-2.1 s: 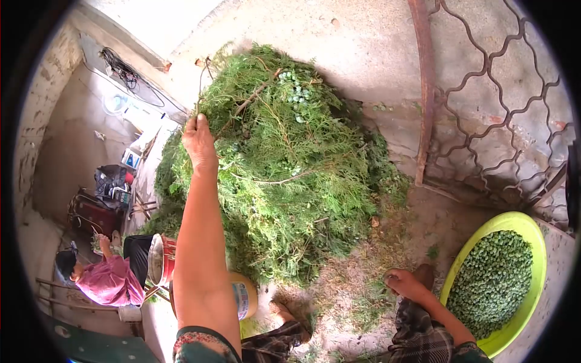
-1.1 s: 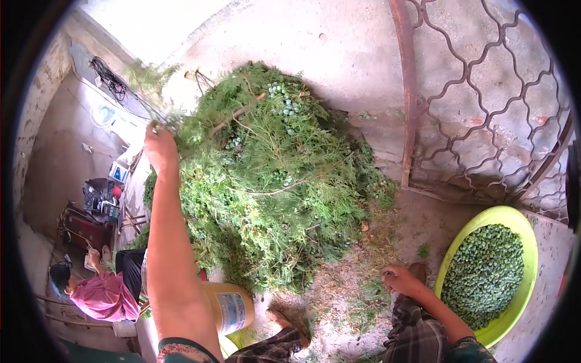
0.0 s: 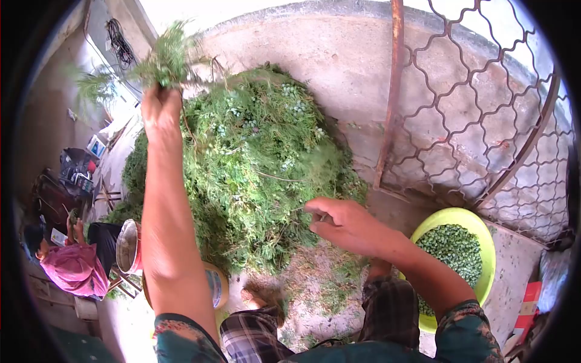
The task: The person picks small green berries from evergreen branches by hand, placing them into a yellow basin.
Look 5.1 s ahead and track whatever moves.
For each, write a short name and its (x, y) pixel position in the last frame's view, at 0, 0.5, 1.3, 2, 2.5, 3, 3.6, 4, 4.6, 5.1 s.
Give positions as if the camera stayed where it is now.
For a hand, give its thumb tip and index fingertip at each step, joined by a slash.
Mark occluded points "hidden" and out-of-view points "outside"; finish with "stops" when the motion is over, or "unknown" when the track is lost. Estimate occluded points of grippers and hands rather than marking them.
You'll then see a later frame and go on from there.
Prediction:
thin leafy evergreen branch: (163, 71) (149, 117) (228, 219) (243, 224) (242, 228) (230, 232) (222, 234) (219, 238) (239, 239) (237, 245)
left hand: (152, 82)/(155, 73) (135, 117)/(143, 96) (233, 216)/(227, 192) (242, 207)/(249, 204) (259, 212)/(260, 207) (244, 214)/(241, 210) (233, 218)/(238, 219) (229, 215)/(236, 217) (240, 223)/(252, 226) (233, 226)/(240, 230)
right hand: (316, 225)/(311, 208) (328, 184)/(321, 175) (319, 199)/(333, 186) (287, 234)/(288, 219) (275, 249)/(289, 244) (291, 231)/(273, 242) (252, 261)/(254, 251) (256, 251)/(254, 253) (258, 261)/(255, 257) (274, 252)/(269, 259)

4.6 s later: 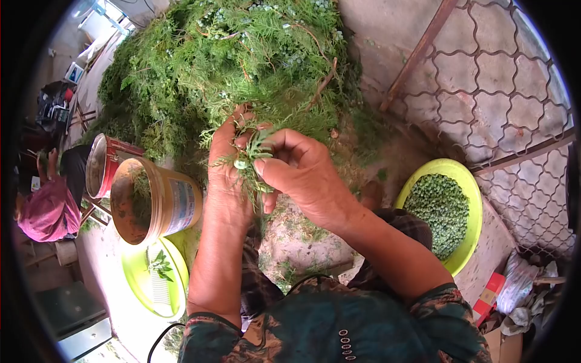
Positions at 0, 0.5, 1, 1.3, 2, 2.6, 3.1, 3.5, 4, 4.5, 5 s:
thin leafy evergreen branch: (241, 118) (235, 125) (229, 124) (229, 115) (284, 98) (238, 117) (209, 109) (216, 135) (223, 129) (204, 119) (227, 120)
left hand: (234, 109)/(249, 116) (222, 115)/(232, 120) (219, 108)/(230, 112) (213, 106)/(220, 104) (315, 137)/(298, 111) (280, 124)/(251, 107) (254, 117)/(226, 97) (207, 117)/(216, 120) (223, 114)/(233, 120) (192, 105)/(204, 108) (218, 107)/(228, 105)
right hand: (257, 165)/(253, 159) (286, 152)/(272, 163) (266, 170)/(265, 177) (297, 145)/(294, 149) (352, 111)/(331, 104) (329, 105)/(324, 92) (322, 111)/(292, 109) (304, 114)/(287, 130) (246, 189)/(248, 156) (239, 276)/(239, 272) (269, 152)/(274, 134)

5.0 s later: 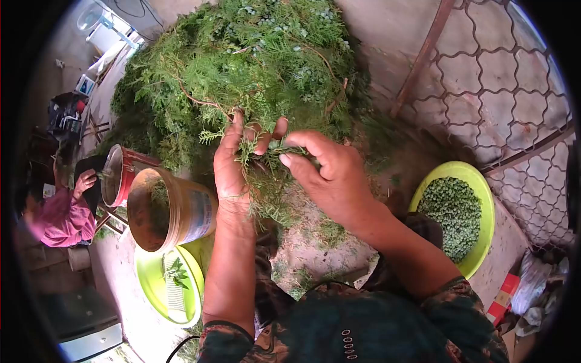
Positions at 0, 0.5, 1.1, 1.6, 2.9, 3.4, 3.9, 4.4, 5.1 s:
thin leafy evergreen branch: (245, 132) (255, 125) (260, 114) (317, 83) (240, 110) (236, 107) (238, 109) (241, 115) (241, 100)
handful of small green berries: hidden hidden (336, 157) hidden hidden hidden hidden (340, 193) hidden
left hand: (236, 119)/(246, 117) (236, 121)/(255, 106) (246, 111)/(261, 111) (327, 143)/(313, 125) (238, 122)/(250, 113) (223, 121)/(239, 114) (228, 121)/(247, 111) (228, 119)/(241, 106) (236, 128)/(233, 133)
right hand: (286, 160)/(290, 143) (288, 153)/(283, 148) (340, 118)/(324, 139) (334, 117)/(329, 122) (298, 175)/(299, 156) (295, 172)/(296, 159) (306, 157)/(298, 154) (323, 168)/(305, 157) (291, 169)/(291, 162)

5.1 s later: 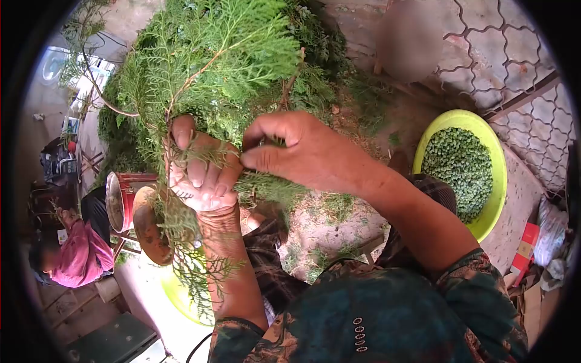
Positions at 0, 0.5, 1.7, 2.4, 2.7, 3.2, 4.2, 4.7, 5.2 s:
thin leafy evergreen branch: (172, 109) (186, 117) (215, 127) (239, 73) (270, 69) (222, 102) (247, 96) (246, 95) (224, 105)
handful of small green berries: hidden hidden hidden (311, 118) (304, 126) (334, 94) (312, 115) (318, 128) (308, 131)
left hand: (175, 140)/(176, 144) (175, 126)/(197, 117) (198, 124)/(214, 116) (243, 106)/(266, 106) (290, 117)/(291, 130) (245, 118)/(247, 125) (299, 120)/(298, 109) (262, 114)/(261, 128) (232, 110)/(240, 125)
right hand: (250, 163)/(253, 154) (243, 169)/(244, 134) (256, 162)/(245, 167) (308, 88)/(292, 102) (294, 94)/(290, 114) (341, 56)/(312, 64) (316, 78)/(298, 93) (303, 89)/(301, 94) (290, 120)/(284, 120)

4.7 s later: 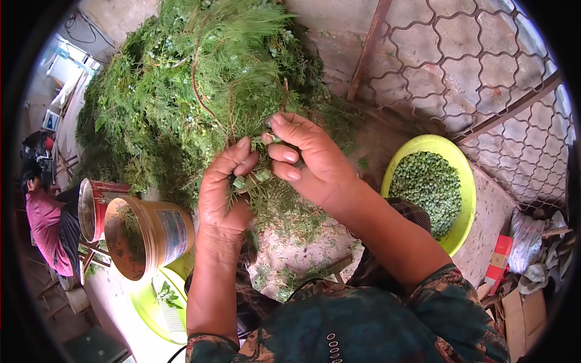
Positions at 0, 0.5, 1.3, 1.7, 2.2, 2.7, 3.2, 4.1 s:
thin leafy evergreen branch: (227, 118) (205, 126) (205, 123) (207, 103) (229, 121) (185, 100) (177, 124) (209, 126)
handful of small green berries: (292, 154) (283, 158) (271, 167) (358, 140) (473, 113) hidden hidden hidden
left hand: (240, 138)/(239, 152) (212, 132)/(219, 147) (217, 132)/(225, 146) (228, 137)/(232, 148) (188, 128)/(229, 145) (169, 156)/(188, 138) (165, 153)/(179, 136) (194, 148)/(226, 148)
right hand: (281, 117)/(279, 122) (267, 147)/(261, 145) (245, 171)/(245, 159) (253, 180)/(247, 161) (479, 101)/(457, 87) (421, 228)/(424, 218) (315, 168)/(315, 148) (251, 135)/(242, 139)

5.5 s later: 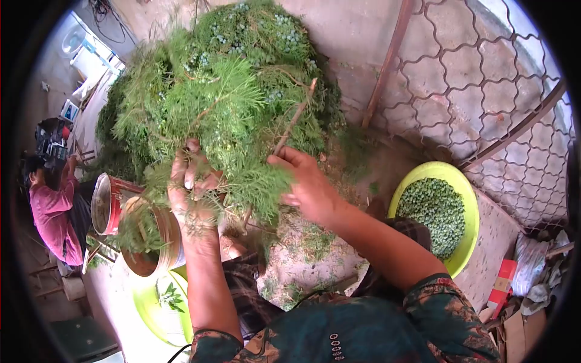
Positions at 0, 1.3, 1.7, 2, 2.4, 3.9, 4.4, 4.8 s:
thin leafy evergreen branch: (200, 141) (193, 166) (205, 168) (194, 172) (198, 172) (216, 170) (218, 170) (212, 169)
thick-stemmed evergreen branch with berries: (277, 150) (237, 166) (247, 175) (232, 181) (236, 185) (257, 189) (257, 185) (250, 186)
left hand: (171, 158)/(181, 143) (214, 164)/(219, 158) (230, 155)/(240, 154) (213, 152)/(223, 151) (220, 154)/(228, 152) (237, 152)/(246, 157) (237, 151)/(251, 156) (233, 152)/(243, 154)
right hand: (270, 159)/(267, 166) (317, 112)/(320, 117) (307, 132)/(320, 122) (283, 189)/(295, 179) (266, 183)/(278, 162) (289, 194)/(306, 195) (296, 189)/(304, 190) (341, 151)/(339, 153)

